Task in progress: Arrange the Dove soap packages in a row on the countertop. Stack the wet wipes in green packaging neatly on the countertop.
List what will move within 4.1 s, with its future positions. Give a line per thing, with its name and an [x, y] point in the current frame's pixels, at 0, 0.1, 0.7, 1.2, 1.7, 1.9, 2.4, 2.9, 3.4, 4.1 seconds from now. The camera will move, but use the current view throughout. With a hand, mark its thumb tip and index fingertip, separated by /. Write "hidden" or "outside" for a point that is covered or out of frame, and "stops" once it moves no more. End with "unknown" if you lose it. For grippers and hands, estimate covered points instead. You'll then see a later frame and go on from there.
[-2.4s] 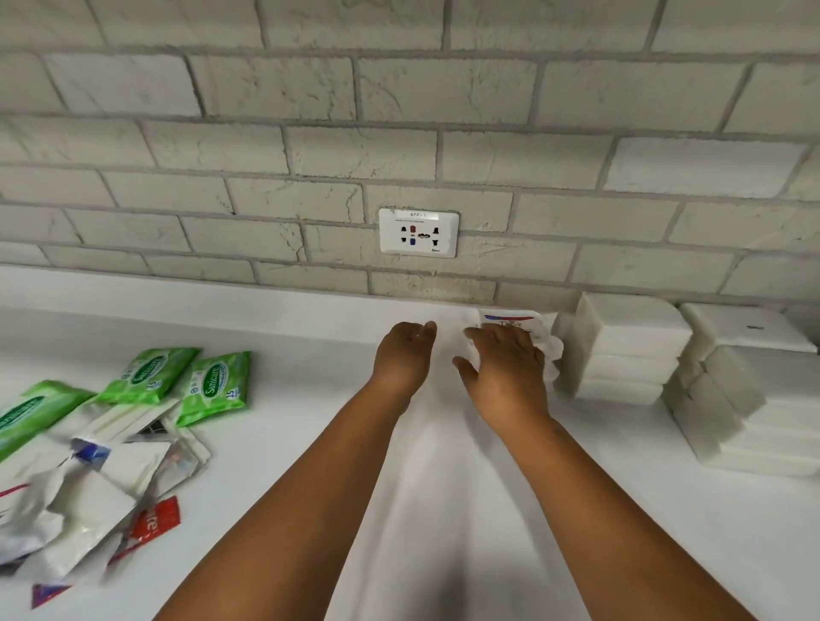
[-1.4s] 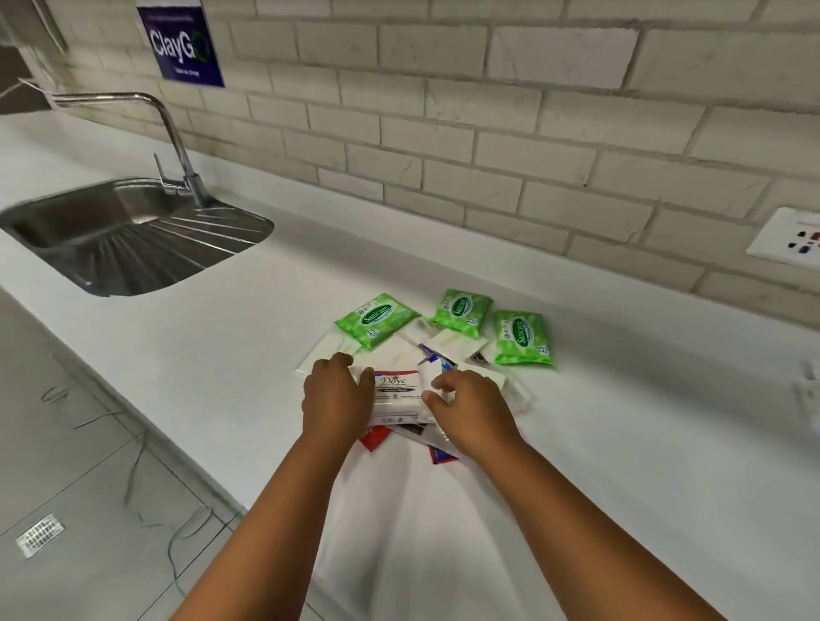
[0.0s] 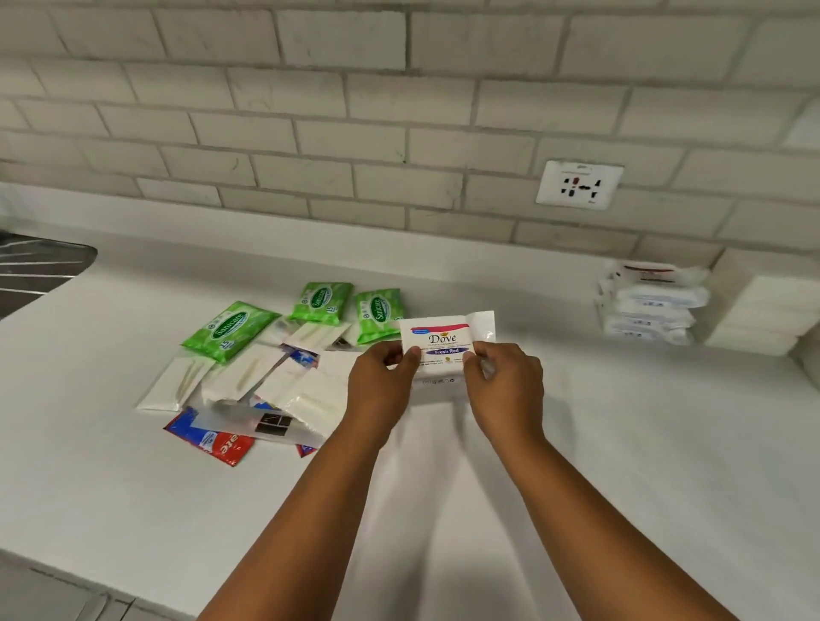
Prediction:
white Dove soap package: [445, 346] [485, 342] [665, 295] [657, 264] [660, 267] [654, 265] [663, 263] stops
green Sanicare wipes pack: [379, 314] [379, 314] [379, 314] [379, 314] [379, 314] [379, 314] [379, 314] [379, 314] [389, 313] [443, 329]
left hand: [413, 345]/[410, 343] [456, 343]/[455, 341] [656, 288]/[658, 293] [659, 249]/[640, 256] [627, 258]/[615, 281] [634, 264]/[647, 286] [623, 260]/[608, 284] [444, 276]/[440, 287] [373, 310]/[369, 304] [428, 329]/[427, 321]
right hand: [471, 352]/[473, 344] [513, 351]/[517, 341] [696, 309]/[701, 304] [693, 265]/[703, 268] [649, 318]/[683, 262] [652, 327]/[681, 262] [646, 316]/[678, 255] [504, 305]/[515, 253] [404, 315]/[387, 292] [448, 339]/[450, 325]

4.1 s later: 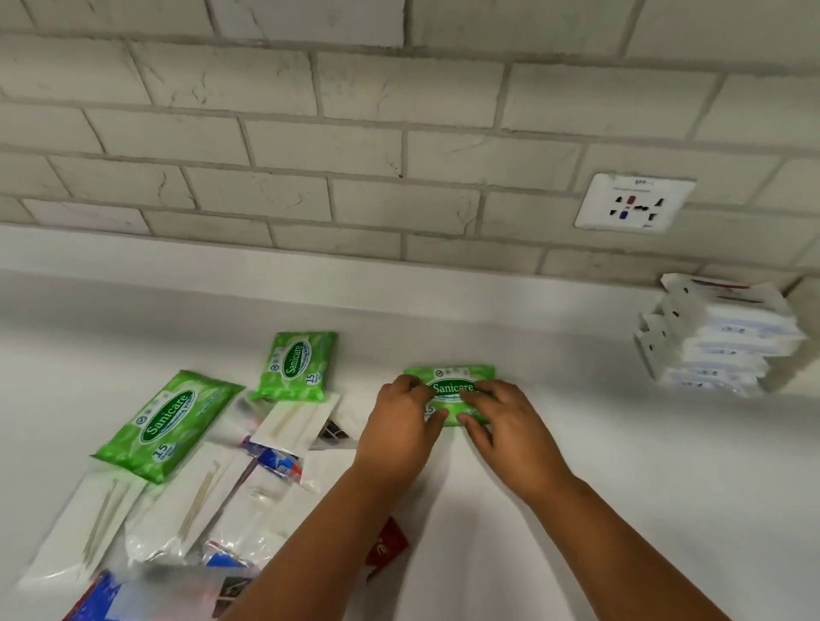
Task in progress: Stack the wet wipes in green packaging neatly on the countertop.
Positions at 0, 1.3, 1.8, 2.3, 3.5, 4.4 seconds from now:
green Sanicare wipes pack: [451, 391] [600, 348] [608, 351] [598, 359] stops
green Sanicare wipes pack: [297, 365] [297, 365] [297, 365] [297, 365] [352, 339] [601, 343]
left hand: [439, 405]/[434, 390] [586, 362]/[581, 341] [582, 371]/[570, 334] [407, 337]/[389, 329] [329, 324]/[327, 313] [575, 360]/[566, 350]
right hand: [465, 416]/[465, 394] [616, 372]/[612, 355] [606, 387]/[607, 360] [505, 371]/[500, 345] [378, 323]/[386, 333] [637, 358]/[661, 337]

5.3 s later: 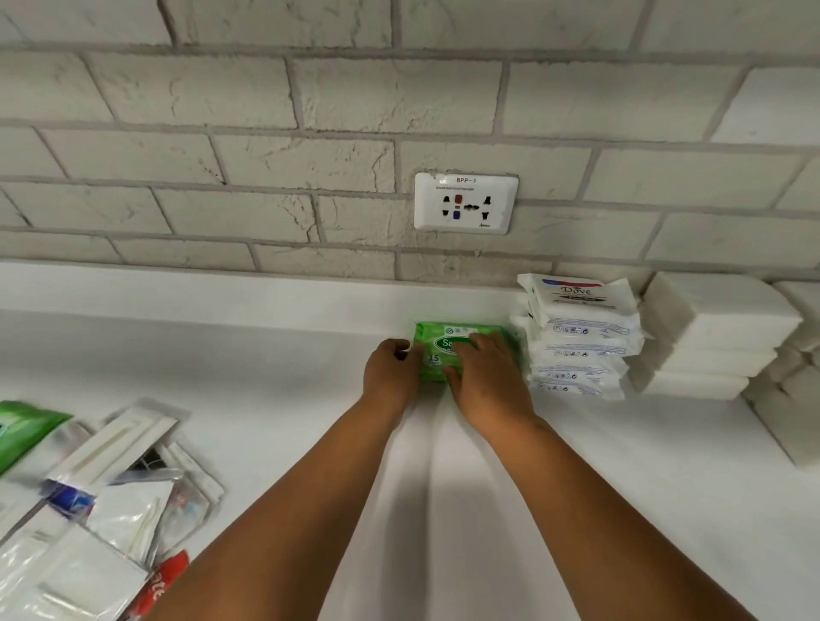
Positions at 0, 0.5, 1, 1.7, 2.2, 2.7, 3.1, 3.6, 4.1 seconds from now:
green Sanicare wipes pack: [23, 430] [23, 430] [53, 423] [68, 419] [196, 331] [430, 335] [458, 340] [459, 339] [466, 344]
left hand: [417, 343]/[411, 344] [255, 346]/[246, 339] outside outside [79, 377]/[61, 333] [381, 352]/[375, 334] [423, 343]/[422, 333] [412, 333]/[431, 334] [388, 331]/[387, 326]
right hand: [446, 364]/[454, 347] [304, 378]/[329, 334] [6, 427]/[53, 380] outside/[27, 425] [155, 356]/[180, 346] [437, 352]/[464, 336] [479, 364]/[493, 335] [452, 358]/[458, 330] [427, 364]/[434, 327]

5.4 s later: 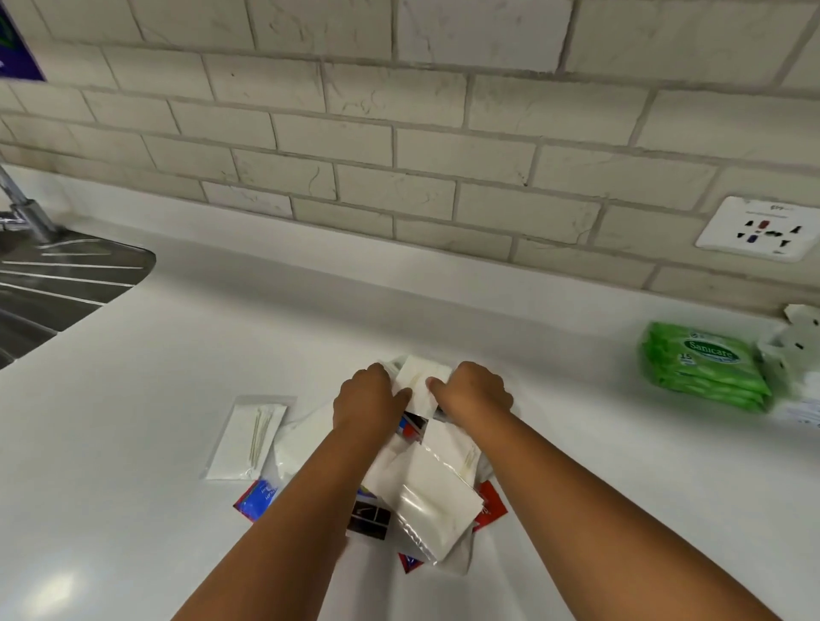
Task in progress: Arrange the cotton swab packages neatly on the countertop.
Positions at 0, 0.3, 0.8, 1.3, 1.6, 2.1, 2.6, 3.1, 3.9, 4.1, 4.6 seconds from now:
clear cotton swab packet: [420, 383] [450, 363] [572, 388] [591, 382] [599, 368] [602, 366] [606, 365] stops
left hand: [406, 387]/[385, 383] [413, 369]/[417, 364] [541, 387]/[550, 383] [575, 396]/[576, 392] [582, 382]/[581, 378] [585, 378]/[583, 373] [586, 379]/[585, 370] [585, 379]/[584, 369] [585, 378]/[584, 366] [586, 376]/[584, 363] [582, 374]/[577, 363]
right hand: [430, 375]/[454, 388] [461, 358]/[475, 358] [595, 403]/[605, 381] [595, 415]/[601, 417] [607, 397]/[608, 402] [615, 396]/[613, 394] [618, 399]/[615, 394] [618, 394]/[614, 391] stops

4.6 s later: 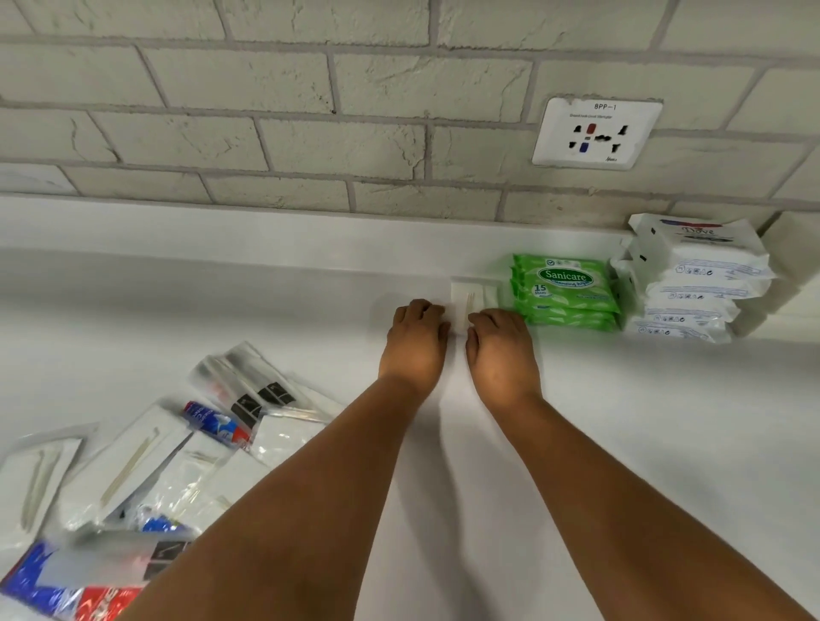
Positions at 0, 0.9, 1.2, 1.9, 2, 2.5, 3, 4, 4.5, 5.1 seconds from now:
clear cotton swab packet: [228, 489] [242, 525] [247, 526] [268, 435] [294, 407] [425, 339] [471, 298] stops
clear cotton swab packet: [284, 438] [284, 438] [284, 438] [284, 438] [284, 438] [284, 438] [284, 438] [284, 438] [284, 438] [296, 455]
left hand: [440, 325]/[439, 312] [209, 500]/[170, 490] [226, 504]/[167, 483] [232, 441]/[213, 438] [261, 429]/[253, 432] [388, 368]/[392, 359] [439, 314]/[439, 307] [449, 309]/[440, 300] [285, 366]/[291, 368] [254, 462]/[240, 463]
right hand: [479, 340]/[476, 331] [243, 491]/[272, 454] [239, 514]/[270, 461] [279, 427]/[301, 420] [304, 404]/[328, 396] [440, 355]/[455, 336] [488, 325]/[489, 311] [483, 327]/[482, 330] [354, 391]/[357, 380] [300, 479]/[315, 494]

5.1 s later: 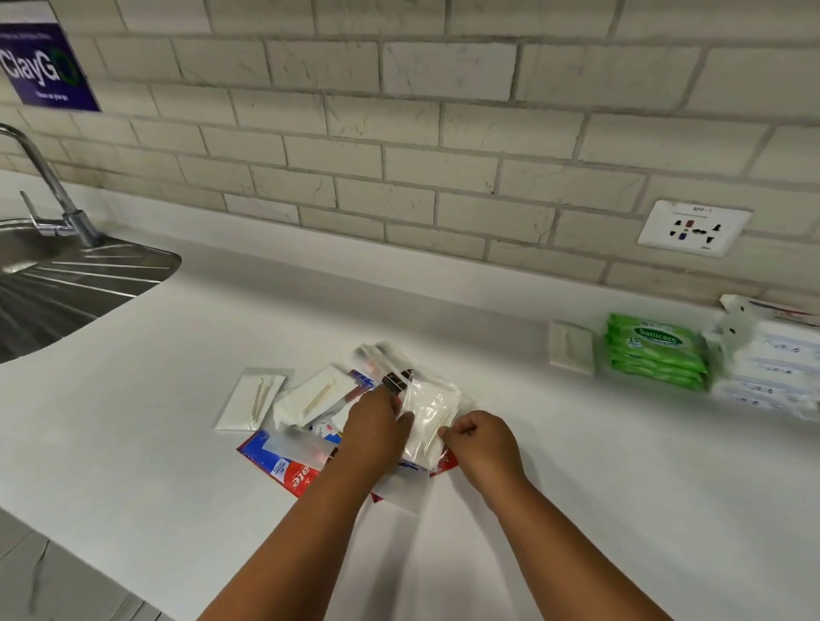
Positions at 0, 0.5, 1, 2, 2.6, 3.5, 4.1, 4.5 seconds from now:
clear cotton swab packet: [428, 420] [477, 358] [544, 370] [568, 347] stops
clear cotton swab packet: [360, 420] [360, 420] [360, 420] [360, 420] [360, 420] [370, 428] [422, 378] [510, 352]
left hand: [409, 409]/[400, 408] [459, 363]/[452, 355] [525, 375]/[522, 373] [551, 345]/[548, 347] [530, 331]/[519, 329] [352, 413]/[338, 385] [393, 374]/[384, 370] [488, 366]/[484, 364]
right hand: [440, 427]/[451, 438] [506, 356]/[500, 350] [569, 367]/[573, 376] [586, 362]/[588, 362] [553, 357]/[559, 347] [368, 412]/[384, 393] [426, 368]/[442, 361] [523, 345]/[536, 344]

